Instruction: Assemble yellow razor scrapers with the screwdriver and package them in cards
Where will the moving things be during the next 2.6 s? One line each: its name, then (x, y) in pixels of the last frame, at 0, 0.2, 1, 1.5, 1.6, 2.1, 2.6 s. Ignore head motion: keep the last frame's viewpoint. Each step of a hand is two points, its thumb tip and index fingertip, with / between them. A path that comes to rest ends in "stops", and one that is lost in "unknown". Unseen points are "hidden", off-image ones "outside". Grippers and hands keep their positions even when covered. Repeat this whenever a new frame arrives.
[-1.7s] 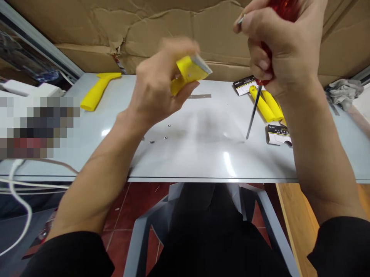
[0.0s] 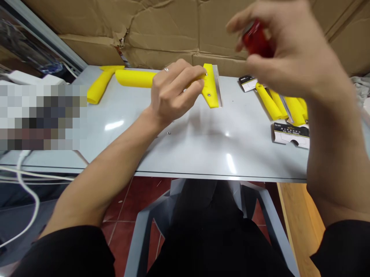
yellow razor scraper: (165, 80) (163, 78) (166, 82) (167, 82) (168, 82) (163, 82) (154, 84)
red-handled screwdriver: (261, 46) (290, 45) (241, 70) (231, 77) (226, 83) (252, 61) (246, 63)
small metal screw: (206, 74) (204, 70) (215, 82) (220, 82) (221, 82) (225, 81) (214, 81)
left hand: (198, 80)/(194, 89) (195, 76)/(193, 84) (205, 92)/(210, 96) (204, 91)/(209, 97) (208, 92)/(208, 100) (203, 90)/(208, 95) (198, 97)/(205, 100)
right hand: (256, 62)/(226, 37) (275, 39)/(244, 15) (214, 82)/(216, 83) (222, 84)/(219, 83) (221, 88)/(221, 85) (224, 76)/(222, 75) (214, 80)/(216, 77)

